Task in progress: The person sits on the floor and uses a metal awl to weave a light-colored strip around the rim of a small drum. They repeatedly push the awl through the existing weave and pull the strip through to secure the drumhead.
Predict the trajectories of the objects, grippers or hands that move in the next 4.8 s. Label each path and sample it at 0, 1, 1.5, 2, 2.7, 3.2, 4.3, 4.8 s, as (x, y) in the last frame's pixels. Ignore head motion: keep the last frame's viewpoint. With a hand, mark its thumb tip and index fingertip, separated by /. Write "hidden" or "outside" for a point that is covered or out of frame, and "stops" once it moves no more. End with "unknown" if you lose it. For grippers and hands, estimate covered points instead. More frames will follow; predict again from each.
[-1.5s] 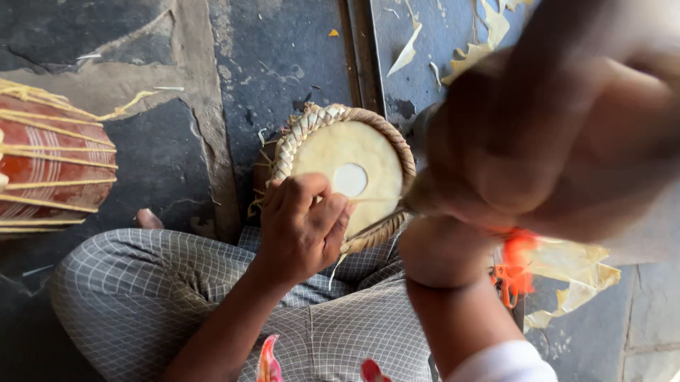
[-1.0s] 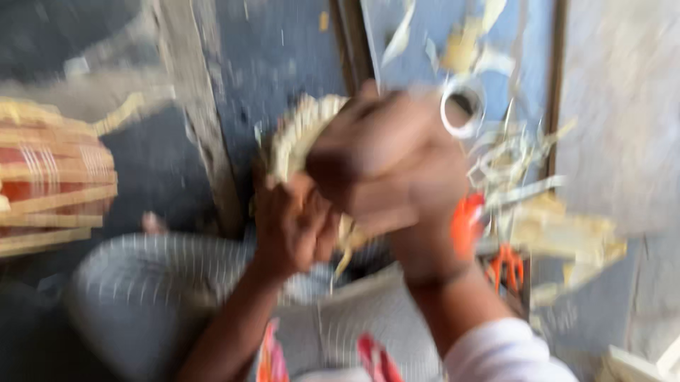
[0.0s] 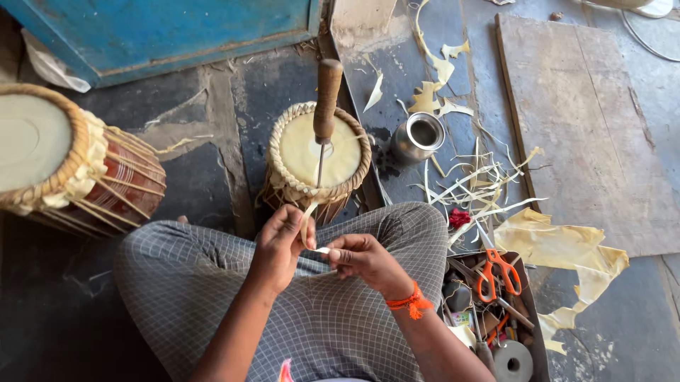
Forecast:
small drum with woven rim: (318, 159) (318, 159) (318, 159) (318, 159) (309, 155) (327, 149) stops
wooden-handled metal awl: (325, 111) (325, 111) (325, 111) (325, 111) (324, 99) (320, 292) (327, 323) (327, 323)
light-colored hide strip: (307, 225) (301, 229) (304, 227) (310, 223) (326, 220) (326, 220) (343, 172) (354, 187)
left hand: (293, 211)/(304, 222) (305, 218)/(305, 220) (306, 215)/(307, 215) (309, 218)/(313, 216) (327, 212)/(341, 193) (323, 194)/(323, 178) (322, 189)/(312, 181) (331, 200)/(315, 187)
right hand: (334, 253)/(330, 257) (295, 303)/(287, 266) (292, 306)/(284, 290) (327, 217)/(326, 207) (305, 98)/(354, 49) (338, 303)/(315, 284) (332, 184)/(341, 173) (331, 185)/(328, 176)

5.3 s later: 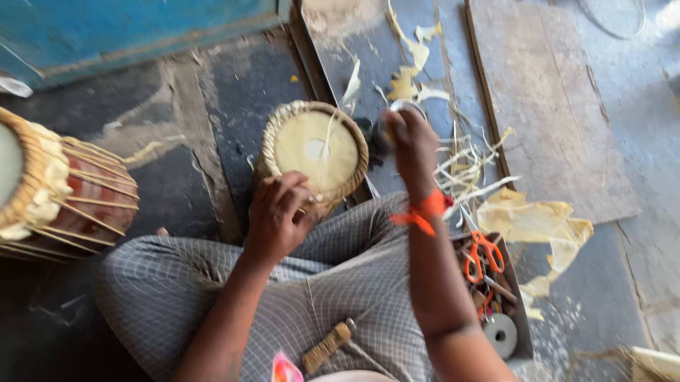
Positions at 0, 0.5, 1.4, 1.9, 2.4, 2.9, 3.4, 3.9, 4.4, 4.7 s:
wooden-handled metal awl: (337, 338) (352, 310) (372, 126) (401, 190) (432, 227) (430, 232) (428, 220) (400, 272) (396, 272) (390, 269)
light-colored hide strip: (356, 175) (358, 194) (354, 171) (352, 173) (351, 171) (351, 171) (348, 181) (346, 175) (344, 163) (340, 159)
light-colored hide strip: (330, 129) (362, 185) (305, 102) (299, 113) (292, 107) (290, 101) (298, 103) (301, 94) (293, 87) (295, 88)
left hand: (323, 207)/(309, 194) (328, 183)/(315, 177) (331, 159)/(315, 153) (329, 159)/(312, 157) (318, 153)/(312, 155) (316, 151)/(312, 152) (318, 160)/(315, 158) (321, 154)/(315, 153) (319, 146)/(314, 144) (319, 150)/(312, 144)
right hand: (398, 120)/(396, 120) (352, 330)/(335, 307) (443, 63)/(427, 77) (467, 218)/(425, 186) (496, 273)/(442, 229) (479, 271)/(450, 232) (472, 248)/(443, 223) (423, 309)/(414, 268) (412, 298)/(409, 263) (397, 305)/(383, 283)

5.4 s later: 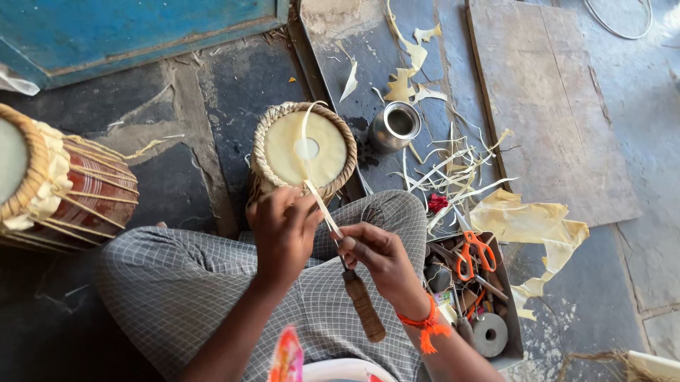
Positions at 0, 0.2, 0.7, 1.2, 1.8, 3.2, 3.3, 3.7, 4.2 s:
wooden-handled metal awl: (356, 292) (356, 292) (351, 280) (346, 273) (343, 272) (367, 327) stops
light-colored hide strip: (323, 209) (318, 205) (298, 163) (298, 161) (304, 162) (326, 209) (326, 212) (309, 195) (305, 203)
light-colored hide strip: (305, 133) (305, 133) (305, 133) (305, 133) (305, 133) (305, 133) (305, 133) (323, 126) (331, 118)
left hand: (321, 212)/(312, 201) (338, 238)/(338, 238) (300, 175)/(285, 182) (294, 168)/(283, 174) (299, 170)/(288, 176) (303, 192)/(293, 183) (300, 191)/(290, 175) (327, 154)/(315, 141) (318, 137)/(309, 125)
right hand: (349, 243)/(339, 239) (344, 245)/(343, 246) (337, 289)/(350, 238) (333, 290)/(331, 253) (330, 285)/(330, 249) (349, 230)/(358, 229) (361, 233)/(356, 232) (315, 198)/(307, 209) (307, 202)/(302, 208)

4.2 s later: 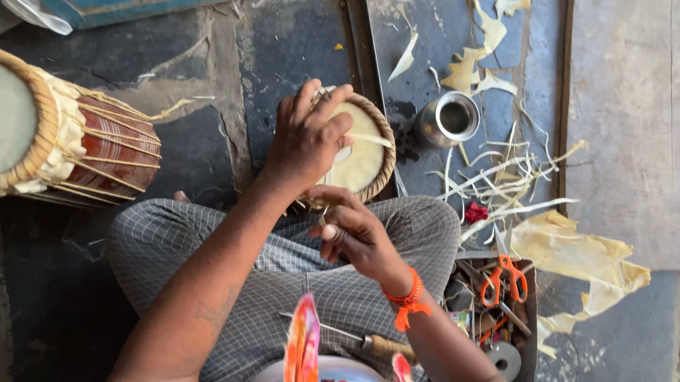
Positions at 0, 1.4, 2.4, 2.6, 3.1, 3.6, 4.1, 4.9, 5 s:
small drum with woven rim: (342, 151) (337, 146) (331, 136) (333, 135) (330, 130) (334, 131) (340, 130) (346, 141) (345, 143)
wooden-handled metal awl: (372, 344) (525, 233) (411, 181) (465, 255) (475, 271) (449, 289) (427, 281) (381, 291) (381, 280)
light-colored hide strip: (324, 215) (360, 225) stops
light-colored hide strip: (367, 138) (359, 115) (351, 109) (355, 111) (357, 110) (364, 114) (369, 119) (339, 157) (338, 156)
right hand: (324, 225)/(318, 226) outside/(624, 207) (451, 216)/(457, 174) (494, 307)/(457, 252) (503, 330)/(472, 271) (475, 312)/(460, 290) (438, 323)/(432, 284) (388, 302)/(376, 276) (388, 297)/(368, 272)

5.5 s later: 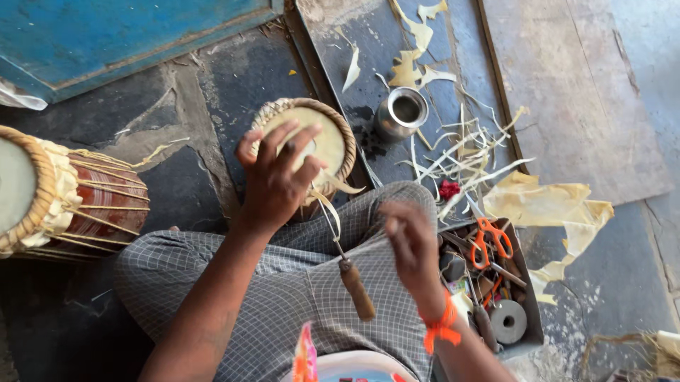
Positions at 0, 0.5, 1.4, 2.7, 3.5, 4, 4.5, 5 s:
small drum with woven rim: (305, 151) (305, 151) (300, 147) (290, 143) (293, 144) (296, 142) (299, 141) (274, 146)
wooden-handled metal awl: (351, 276) (351, 276) (345, 261) (340, 262) (337, 261) (340, 271) (341, 267) (370, 318)
light-colored hide strip: (338, 184) (326, 193) (292, 151) (293, 152) (295, 153) (299, 158) (303, 164) (289, 166)
left hand: (321, 161)/(312, 166) (329, 213)/(323, 215) (293, 155)/(282, 167) (299, 160)/(290, 167) (305, 165)/(296, 170) (306, 167)/(297, 171) (314, 183)/(304, 169) (283, 192)/(282, 179)
right hand: (388, 225)/(381, 211) (354, 220)/(338, 216) (346, 268)/(328, 268) (350, 263)/(327, 271) (336, 269)/(321, 266) (322, 176)/(319, 162) (333, 246)/(333, 234) (363, 276)/(360, 266)

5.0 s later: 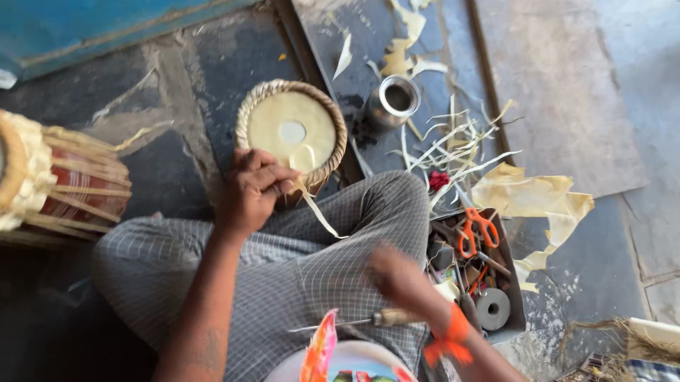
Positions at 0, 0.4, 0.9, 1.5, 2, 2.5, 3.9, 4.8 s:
small drum with woven rim: (291, 136) (310, 153) (318, 167) (316, 169) (321, 171) (316, 174) (293, 151) (280, 107)
wooden-handled metal awl: (377, 318) (377, 318) (377, 318) (377, 318) (377, 318) (377, 318) (377, 318) (346, 150)
light-colored hide strip: (320, 214) (320, 214) (320, 214) (320, 214) (320, 214) (320, 214) (317, 186) (270, 7)
light-colored hide strip: (303, 159) (319, 199) (310, 204) (337, 231) (345, 245) (362, 264) (347, 232) (267, 26)
left hand: (295, 184)/(296, 172) (316, 195)/(309, 186) (310, 202)/(311, 194) (301, 127)/(298, 111) (304, 128)/(302, 114) (302, 131)/(300, 116) (317, 203)/(310, 193) (284, 59)/(274, 69)
right hand: (369, 276)/(366, 266) (329, 215)/(326, 231) (328, 244)/(319, 227) (353, 235)/(349, 241) (361, 254)/(356, 255) (329, 232)/(322, 240) (348, 206)/(339, 215) (370, 185)/(363, 149)

